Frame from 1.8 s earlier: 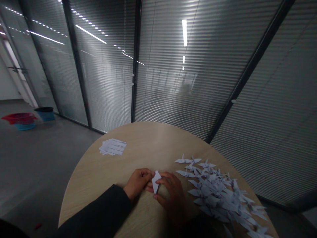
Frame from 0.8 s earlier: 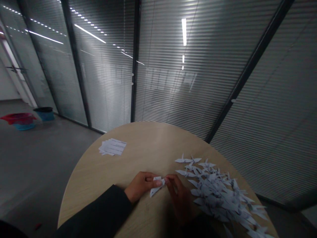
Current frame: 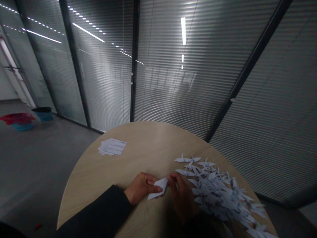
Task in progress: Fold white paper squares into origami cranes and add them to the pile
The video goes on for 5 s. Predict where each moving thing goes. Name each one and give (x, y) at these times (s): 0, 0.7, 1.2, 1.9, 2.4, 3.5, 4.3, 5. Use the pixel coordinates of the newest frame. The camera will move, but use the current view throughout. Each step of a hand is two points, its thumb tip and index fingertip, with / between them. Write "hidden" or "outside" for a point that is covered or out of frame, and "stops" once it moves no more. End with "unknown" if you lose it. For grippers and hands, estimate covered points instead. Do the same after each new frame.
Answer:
partly folded white paper crane: (158, 188) (157, 179) (158, 179) (158, 180) (163, 180) (160, 177) stops
left hand: (166, 192)/(161, 193) (162, 178)/(158, 181) (161, 175)/(161, 183) (159, 175)/(161, 165) (158, 179)/(164, 169) (161, 177)/(158, 181) (164, 182)/(162, 175) (158, 177)/(160, 168)
right hand: (171, 176)/(168, 180) (160, 180)/(160, 186) (162, 179)/(161, 189) (162, 181)/(163, 189) (166, 179)/(161, 186) (165, 180)/(164, 166) (164, 182)/(162, 176) (164, 182)/(157, 174)

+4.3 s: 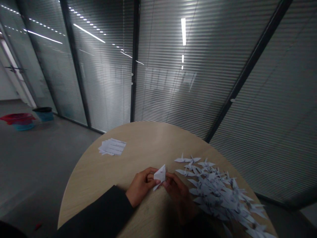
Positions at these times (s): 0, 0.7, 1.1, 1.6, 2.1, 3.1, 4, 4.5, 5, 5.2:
partly folded white paper crane: (160, 177) (159, 175) (158, 175) (157, 175) (158, 178) (159, 180) (160, 186) (161, 185) (162, 184) (163, 178)
left hand: (164, 182)/(162, 175) (158, 176)/(160, 168) (157, 169)/(159, 168) (157, 170)/(158, 173) (159, 172)/(159, 177) (162, 178)/(156, 185) (165, 184)/(156, 190) (167, 192)/(160, 188) (167, 190)/(161, 188) (163, 179)/(159, 181)
right hand: (164, 182)/(162, 176) (164, 182)/(157, 174) (163, 183)/(155, 175) (164, 184)/(155, 175) (162, 180)/(162, 183) (162, 182)/(164, 189) (161, 181)/(162, 186) (164, 178)/(165, 186) (168, 174)/(166, 179) (171, 173)/(168, 179)

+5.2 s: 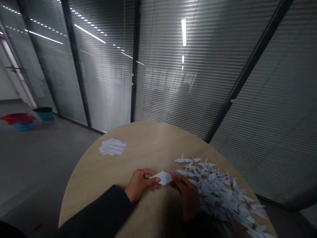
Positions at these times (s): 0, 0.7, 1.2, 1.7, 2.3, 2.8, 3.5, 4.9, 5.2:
right hand: (171, 173)/(168, 179) (165, 179)/(164, 179) (164, 179)/(164, 184) (167, 177)/(165, 184) (161, 181)/(161, 188) (161, 183)/(161, 189) (159, 187)/(165, 179) (162, 183)/(160, 184) (161, 182)/(160, 184)

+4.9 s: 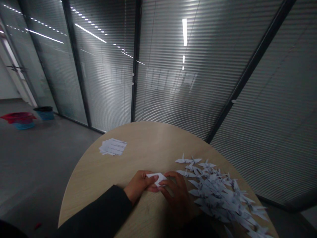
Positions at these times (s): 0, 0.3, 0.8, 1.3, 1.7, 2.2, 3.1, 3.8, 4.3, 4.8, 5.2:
left hand: (161, 177)/(163, 181) (161, 177)/(162, 181) (162, 178)/(162, 182) (162, 179)/(161, 182) (163, 180)/(162, 182) (163, 181)/(163, 184) (164, 184)/(162, 183) (161, 181)/(159, 180) (161, 181)/(158, 170) (161, 180)/(157, 170) (162, 183)/(160, 176)
right hand: (162, 184)/(160, 185) (162, 183)/(161, 184) (162, 182)/(162, 185) (164, 180)/(164, 183) (164, 180)/(165, 184) (165, 181)/(165, 185) (164, 181)/(166, 184) (161, 183)/(166, 175) (162, 183)/(166, 177) (162, 184)/(163, 179) (163, 184)/(166, 178)

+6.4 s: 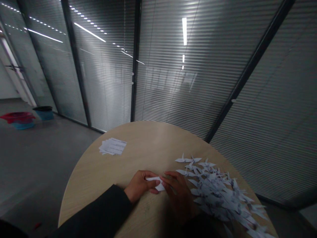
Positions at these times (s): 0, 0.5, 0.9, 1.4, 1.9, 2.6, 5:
left hand: (163, 183)/(160, 183) (162, 180)/(163, 181) (160, 175)/(162, 180) (162, 178)/(161, 178) (163, 180)/(162, 180) (163, 181)/(159, 174) (152, 167)/(160, 176)
right hand: (166, 181)/(160, 178) (166, 181)/(160, 181) (167, 184)/(158, 180) (165, 178)/(165, 177) (164, 180)/(163, 183) (164, 181)/(163, 185) unknown

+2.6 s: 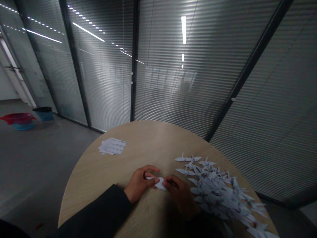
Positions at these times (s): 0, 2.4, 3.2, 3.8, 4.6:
partly folded white paper crane: (159, 183) (157, 180) (158, 177) stops
left hand: (163, 180)/(159, 173) (151, 166)/(160, 175) (159, 177)/(157, 172) stops

